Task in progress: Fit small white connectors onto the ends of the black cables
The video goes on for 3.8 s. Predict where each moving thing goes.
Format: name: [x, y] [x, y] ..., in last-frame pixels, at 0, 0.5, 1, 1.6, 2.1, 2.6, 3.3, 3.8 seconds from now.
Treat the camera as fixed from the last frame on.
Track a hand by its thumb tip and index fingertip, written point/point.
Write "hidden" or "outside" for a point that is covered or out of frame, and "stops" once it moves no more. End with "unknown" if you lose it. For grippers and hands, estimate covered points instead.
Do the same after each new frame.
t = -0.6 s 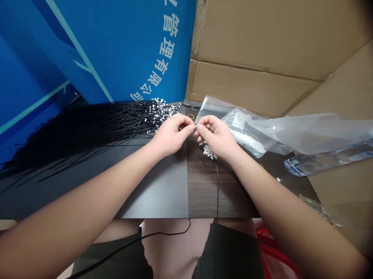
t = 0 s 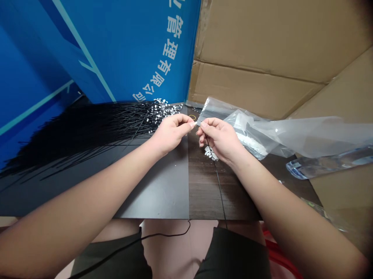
thin black cable: [220, 186] [222, 188] [224, 187] [222, 187] [214, 185] [209, 185] [216, 188] [224, 189]
right hand: [198, 122]/[202, 127] [194, 125]/[199, 129] [196, 126]/[200, 127] [192, 129]/[202, 128] [194, 125]/[191, 134] [193, 130]/[196, 133] [195, 134]/[195, 136] [192, 128]/[197, 132]

